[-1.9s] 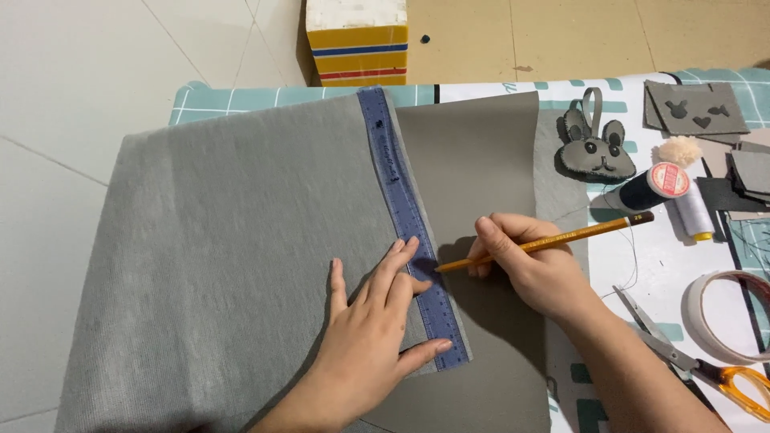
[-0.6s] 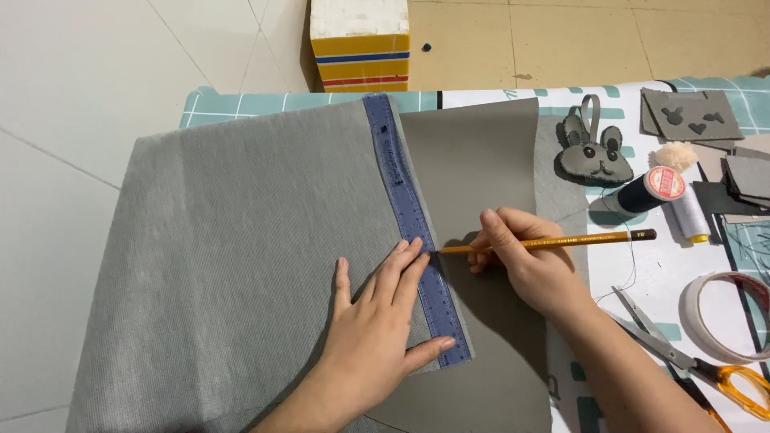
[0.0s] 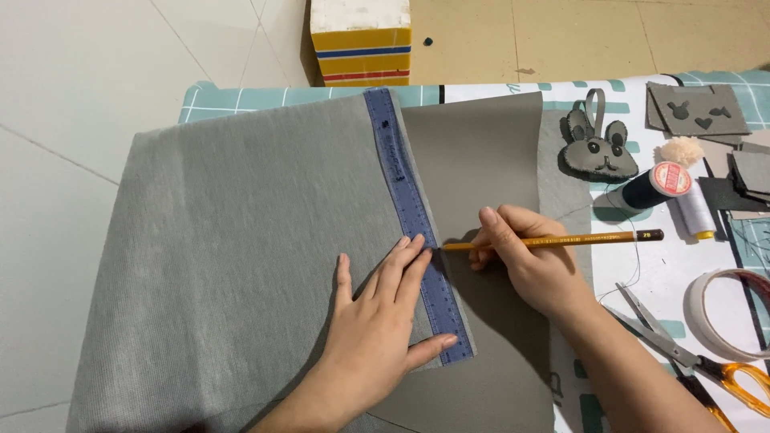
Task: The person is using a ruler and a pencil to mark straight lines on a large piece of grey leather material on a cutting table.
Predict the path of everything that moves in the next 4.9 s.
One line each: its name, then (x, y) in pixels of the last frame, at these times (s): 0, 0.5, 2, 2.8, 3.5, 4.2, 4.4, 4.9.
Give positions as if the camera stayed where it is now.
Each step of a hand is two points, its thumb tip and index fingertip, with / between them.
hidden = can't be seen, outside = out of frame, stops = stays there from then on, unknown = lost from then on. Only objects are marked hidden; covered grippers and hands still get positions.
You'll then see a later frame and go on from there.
orange pencil: (549, 241) (549, 244) (558, 246) (550, 246) (535, 252) (525, 259) (521, 260) (517, 260)
right hand: (483, 219)/(475, 249) (481, 222)/(476, 251) (472, 228)/(494, 270) (478, 273)/(504, 292) (473, 286)/(508, 295) (470, 297)/(508, 297) stops

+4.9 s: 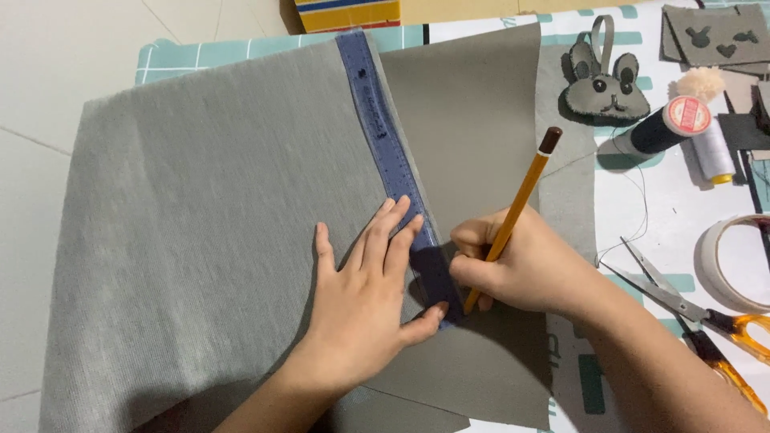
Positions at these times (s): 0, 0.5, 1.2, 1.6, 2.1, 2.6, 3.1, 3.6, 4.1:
blue plastic ruler: (398, 178) (398, 178) (356, 194) (352, 240) (391, 237) (456, 220) (426, 195) (344, 249) (325, 260)
orange pencil: (511, 221) (550, 203) (603, 190) (535, 236) (510, 329) (666, 315) (640, 217) (524, 220) (548, 193)
left hand: (444, 304)/(414, 219) (448, 304)/(415, 219) (425, 301)/(385, 221) (427, 312)/(392, 265) (205, 326)/(126, 273) (171, 334)/(51, 261) (263, 319)/(246, 262) (440, 330)/(409, 245) (417, 322)/(384, 249)
right hand: (463, 264)/(504, 257) (464, 216)/(505, 240) (533, 138)/(519, 163) (458, 230)/(466, 228) (477, 334)/(490, 295) (597, 283)/(609, 279) (559, 193)/(600, 192) (470, 209)/(488, 198) (514, 181)/(525, 174)

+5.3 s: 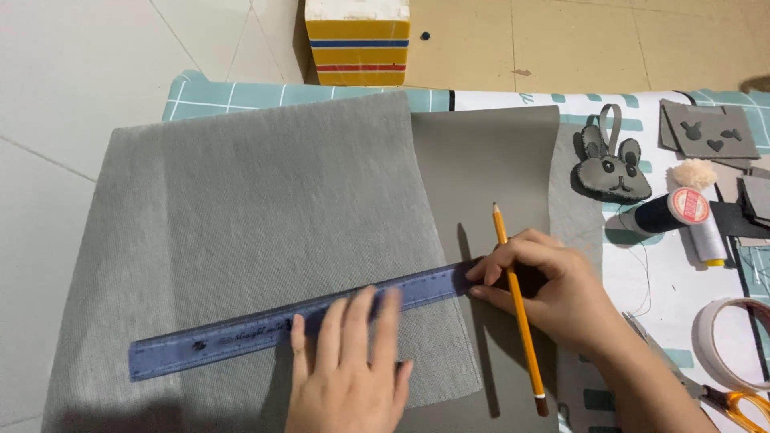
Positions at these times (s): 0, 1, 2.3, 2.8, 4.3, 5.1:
blue plastic ruler: (310, 319) (295, 328) (279, 341) stops
orange pencil: (519, 308) (518, 306) (515, 298) (515, 298) (494, 319) (501, 316)
left hand: (406, 363)/(402, 298) (417, 391)/(401, 306) (415, 394)/(392, 315) (416, 397)/(394, 316) (403, 408)/(390, 321) (408, 411)/(389, 322)
right hand: (473, 295)/(488, 288) (476, 301)/(493, 286) (474, 301)/(494, 280) (473, 300)/(494, 280) (453, 313)/(469, 300) (457, 309)/(472, 295)

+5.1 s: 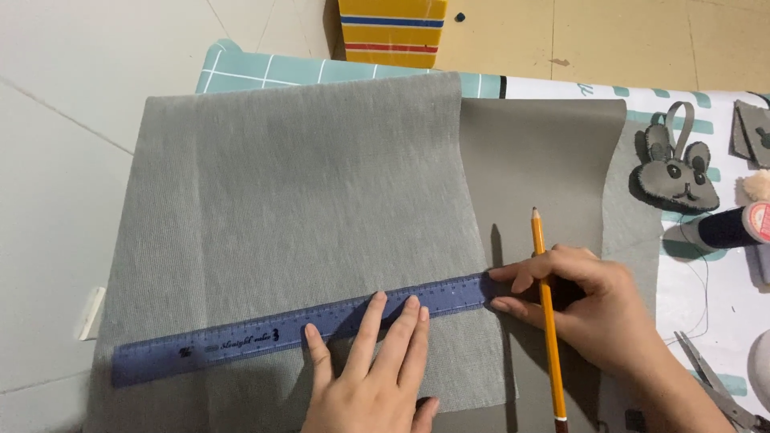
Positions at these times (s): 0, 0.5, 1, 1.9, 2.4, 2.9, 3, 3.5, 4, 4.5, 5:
blue plastic ruler: (308, 328) (311, 326) (315, 321) (316, 341) outside outside stops
orange pencil: (549, 321) (544, 320) (546, 323) (545, 335) outside outside outside stops
left hand: (434, 408)/(424, 316) (438, 410)/(427, 315) (422, 383)/(405, 309) (385, 404)/(396, 344) outside outside outside outside outside outside outside
right hand: (498, 308)/(517, 295) (496, 316)/(517, 297) (495, 313)/(520, 299) (501, 328)/(525, 319) outside/(553, 432) outside outside outside outside outside outside

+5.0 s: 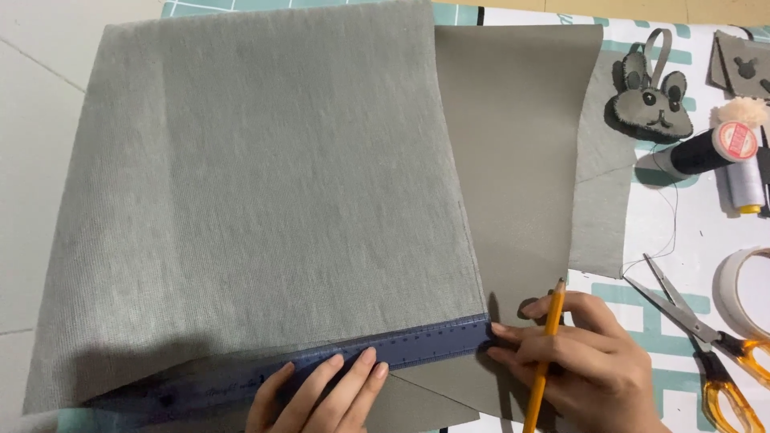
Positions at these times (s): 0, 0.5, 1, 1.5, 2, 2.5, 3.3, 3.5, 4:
blue plastic ruler: (300, 370) (307, 370) (306, 368) (301, 365) (305, 357) (309, 363) (307, 349) (310, 347) (304, 345)
left hand: (366, 409)/(382, 370) (346, 403)/(384, 369) (346, 397)/(383, 366) (364, 398)/(383, 365) (371, 389)/(386, 358) (330, 408)/(343, 363) (225, 382)/(216, 342) (232, 378)/(229, 337) (241, 412)/(280, 348)

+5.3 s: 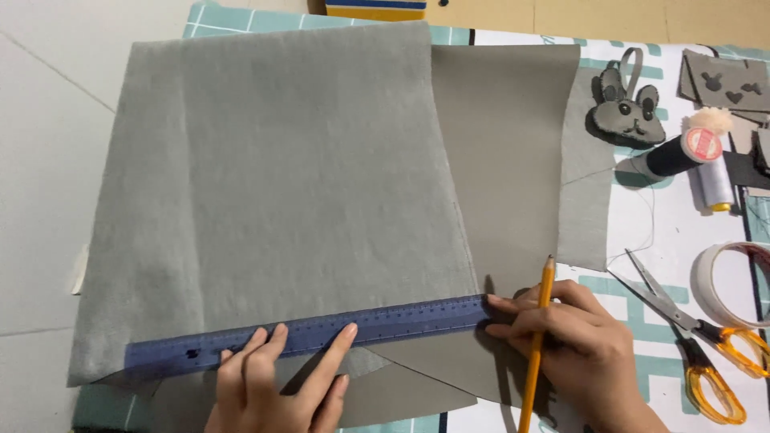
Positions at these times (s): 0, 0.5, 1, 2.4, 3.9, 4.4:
orange pencil: (537, 346) (529, 353) (530, 351) (531, 342) (529, 348) (635, 281)
left hand: (336, 375)/(347, 332) (318, 372)/(333, 340) (317, 371)/(349, 348) (309, 368)/(351, 346) (321, 384)/(380, 342) (345, 386)/(389, 333)
right hand: (494, 331)/(512, 339) (489, 333)/(503, 337) (489, 327)/(501, 330) (486, 332)/(502, 335) (486, 331)/(509, 341) (602, 233)/(553, 247)

